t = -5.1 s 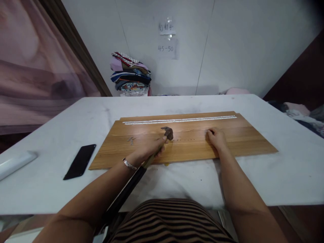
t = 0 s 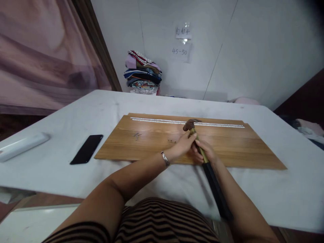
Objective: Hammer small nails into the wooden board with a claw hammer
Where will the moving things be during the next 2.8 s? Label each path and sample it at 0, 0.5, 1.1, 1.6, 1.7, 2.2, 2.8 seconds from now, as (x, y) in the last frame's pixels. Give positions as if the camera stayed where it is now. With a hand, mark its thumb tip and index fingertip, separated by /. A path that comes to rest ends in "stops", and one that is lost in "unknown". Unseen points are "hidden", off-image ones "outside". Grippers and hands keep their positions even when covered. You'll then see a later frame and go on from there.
claw hammer with yellow and black handle: (206, 161) (202, 169) stops
left hand: (197, 134)/(196, 140) (163, 145)/(165, 144) (163, 146)/(163, 144) (163, 146)/(164, 144) (163, 146)/(164, 144) (163, 146)/(164, 144) (164, 147)/(163, 140)
right hand: (195, 140)/(194, 148) (187, 149)/(182, 150) stops

